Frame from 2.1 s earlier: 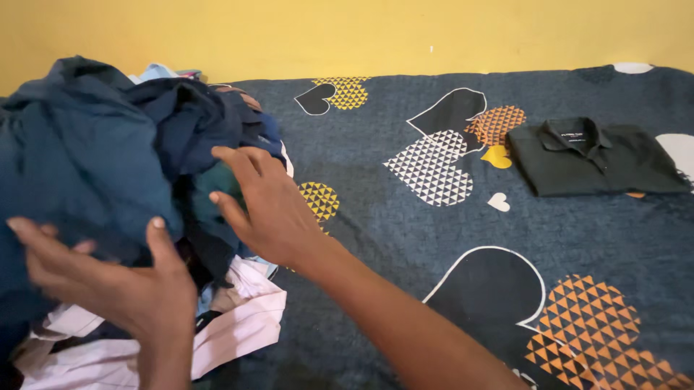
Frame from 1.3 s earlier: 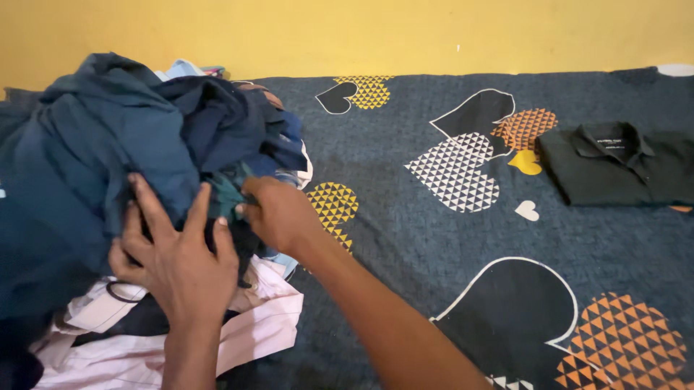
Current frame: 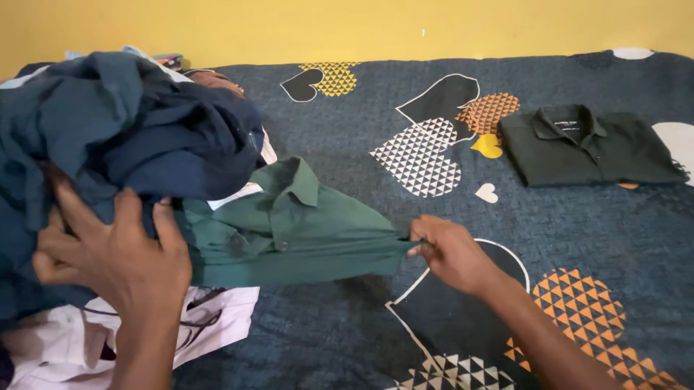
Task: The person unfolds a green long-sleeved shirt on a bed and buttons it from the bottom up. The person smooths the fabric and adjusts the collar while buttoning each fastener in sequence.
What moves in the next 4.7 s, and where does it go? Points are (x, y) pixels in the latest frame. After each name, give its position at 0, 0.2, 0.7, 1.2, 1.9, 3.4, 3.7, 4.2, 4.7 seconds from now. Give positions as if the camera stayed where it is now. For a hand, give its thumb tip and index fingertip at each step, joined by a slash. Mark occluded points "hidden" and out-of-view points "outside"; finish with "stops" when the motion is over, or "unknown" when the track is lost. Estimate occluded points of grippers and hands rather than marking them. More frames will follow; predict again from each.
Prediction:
green long-sleeved shirt: (291, 233) (283, 250) (248, 276) (278, 243) (302, 251) (332, 270) (394, 266) (460, 264) (503, 269)
pile of blue, navy and pink clothes: (114, 168) (123, 167) (111, 170) (117, 169) (117, 176) (134, 193) (153, 195) (190, 231) (214, 240)
left hand: (158, 228)/(140, 218) (159, 231)/(142, 219) (165, 214)/(146, 205) (160, 222)/(146, 208) (201, 221)/(180, 210) (245, 239)/(224, 220) (250, 254)/(235, 223) (312, 283)/(295, 239) (353, 363)/(339, 280)
right hand: (417, 251)/(420, 243) (392, 283)/(382, 265) (232, 258)/(238, 204) (357, 203)/(353, 201) (358, 208)/(356, 186) (416, 271)/(403, 243) (529, 256)/(509, 236) (628, 288)/(605, 250) (451, 360)/(416, 295)

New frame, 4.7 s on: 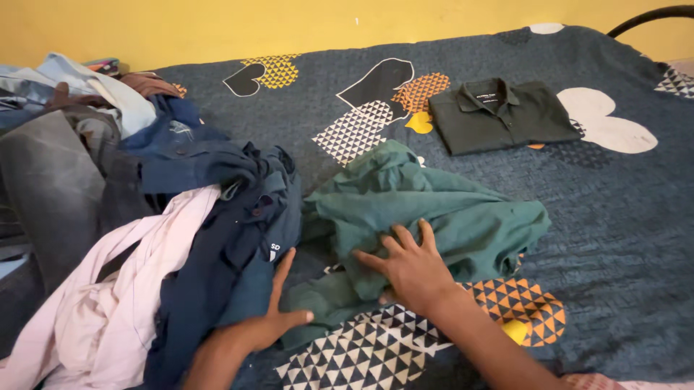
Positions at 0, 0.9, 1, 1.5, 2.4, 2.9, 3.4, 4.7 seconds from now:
green long-sleeved shirt: (418, 217) (455, 213) (440, 210) (474, 214) (471, 211) (471, 226) (492, 222) (504, 212)
pile of blue, navy and pink clothes: (163, 227) (167, 224) (171, 216) (175, 200) (178, 196) (185, 193) (175, 195) (173, 192)
left hand: (307, 320)/(289, 251) (328, 319)/(327, 281) (364, 327)/(378, 302) (255, 261)/(271, 226) (193, 287)/(228, 233) (248, 286)/(259, 230) (265, 245)/(272, 213) (260, 247)/(293, 210)
right hand: (387, 301)/(354, 252) (478, 245)/(475, 225) (448, 233)/(447, 206) (409, 254)/(399, 218) (523, 207)/(523, 185) (497, 238)/(501, 194) (435, 208)/(433, 202) (332, 237)/(327, 187)

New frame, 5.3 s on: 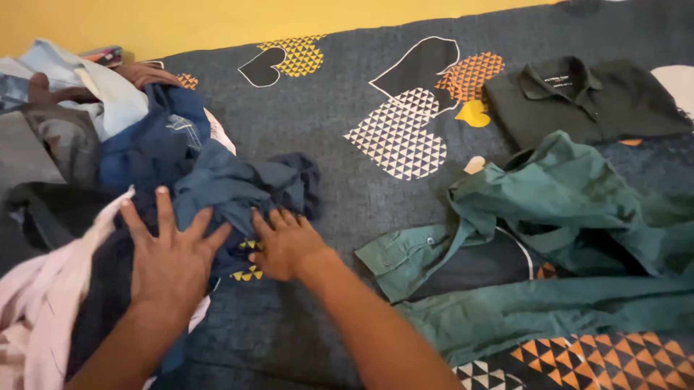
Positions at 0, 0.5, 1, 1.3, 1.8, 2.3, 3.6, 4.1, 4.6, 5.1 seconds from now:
green long-sleeved shirt: (553, 222) (553, 222) (553, 222) (578, 242) (569, 238) (495, 243) (396, 279) (376, 276) (407, 271) (387, 292)
pile of blue, navy and pink clothes: (136, 206) (165, 222) (190, 247) (203, 248) (296, 324) stops
left hand: (205, 254)/(226, 221) (269, 303)/(285, 265) (265, 386)/(253, 376) (246, 303)/(257, 259) (408, 333)/(394, 312) (238, 276)/(229, 261) (316, 280)/(328, 272) (318, 385)/(303, 327) (300, 263)/(302, 262) (204, 248)/(208, 245)
right hand: (252, 256)/(257, 209) (378, 286)/(370, 258) (484, 317)/(475, 283) (518, 328)/(501, 279) (456, 313)/(458, 295) (606, 263)/(619, 235) (529, 282)/(518, 223) (525, 253)/(514, 230) (638, 194)/(643, 179) (608, 219)/(594, 210)

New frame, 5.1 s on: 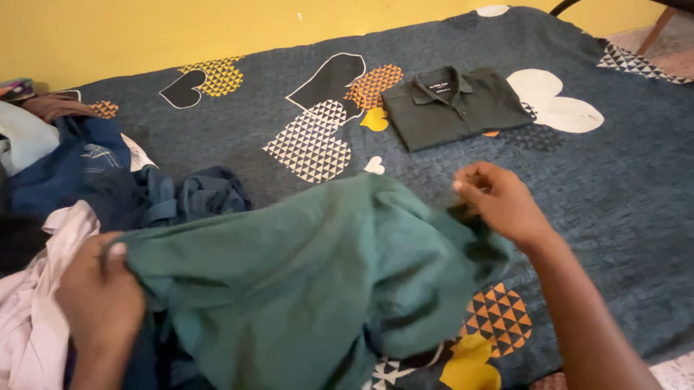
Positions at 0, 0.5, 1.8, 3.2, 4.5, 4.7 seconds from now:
green long-sleeved shirt: (320, 276) (309, 268) (303, 259) (305, 292) (365, 249) (384, 271)
left hand: (118, 246)/(123, 244) (307, 329)/(302, 275) (290, 282)/(293, 300) (243, 254)/(272, 262) (269, 261)/(288, 262) (292, 309)/(308, 305)
right hand: (456, 187)/(455, 183) (439, 243)/(446, 221) (311, 356)/(281, 336) (343, 244)/(331, 216) (491, 163)/(461, 147) (473, 161)/(446, 156)

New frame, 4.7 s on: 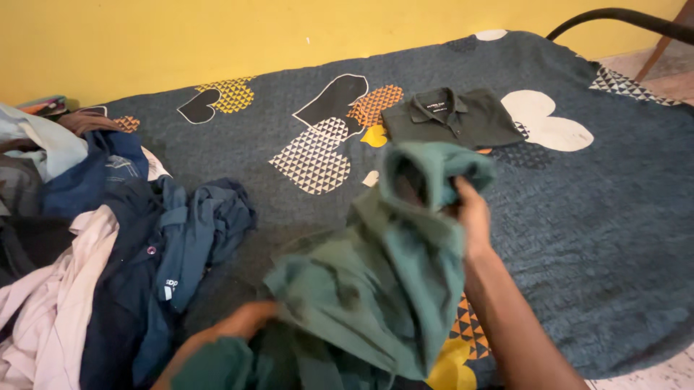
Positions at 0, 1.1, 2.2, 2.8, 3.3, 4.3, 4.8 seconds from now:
green long-sleeved shirt: (374, 276) (361, 271) (374, 260) (333, 261) (325, 274) (335, 273) (343, 282)
left hand: (287, 310)/(302, 307) (336, 235)/(301, 180) (341, 301)/(320, 271) (228, 180)/(205, 170) (283, 336)/(279, 281) (264, 334)/(267, 304) (186, 272)/(180, 237)
right hand: (459, 174)/(434, 169) (411, 205)/(414, 180) (444, 181)/(443, 166) (449, 200)/(485, 181) (387, 254)/(418, 244) (401, 249)/(439, 212) (454, 245)/(444, 227)

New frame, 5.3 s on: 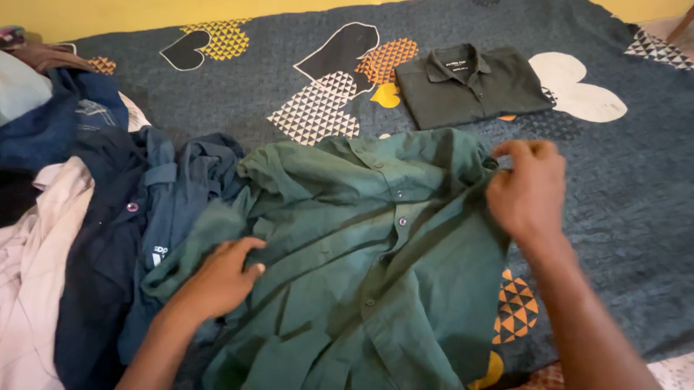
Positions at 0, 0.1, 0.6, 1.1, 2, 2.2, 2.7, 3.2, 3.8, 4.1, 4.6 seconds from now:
green long-sleeved shirt: (358, 260) (353, 255) (350, 254) (325, 244) (342, 240) (346, 235) (342, 230) (334, 218) (326, 220) (333, 215) (342, 221)
left hand: (262, 267)/(262, 245) (256, 256)/(242, 237) (228, 198)/(229, 201) (175, 208)/(174, 204) (196, 214)/(174, 187) (248, 221)/(245, 204) (404, 342)/(408, 314) (369, 279)/(369, 273) (312, 236)/(317, 230) (338, 252)/(333, 250) (337, 257)/(336, 255)
right hand: (507, 170)/(496, 150) (470, 175)/(470, 152) (426, 256)/(414, 210) (452, 215)/(487, 176) (466, 180)/(475, 172) (468, 184)/(464, 171) (463, 189)/(467, 173) (481, 171)/(480, 191) (414, 232)/(422, 164) (456, 181)/(485, 159) (546, 163)/(550, 145)

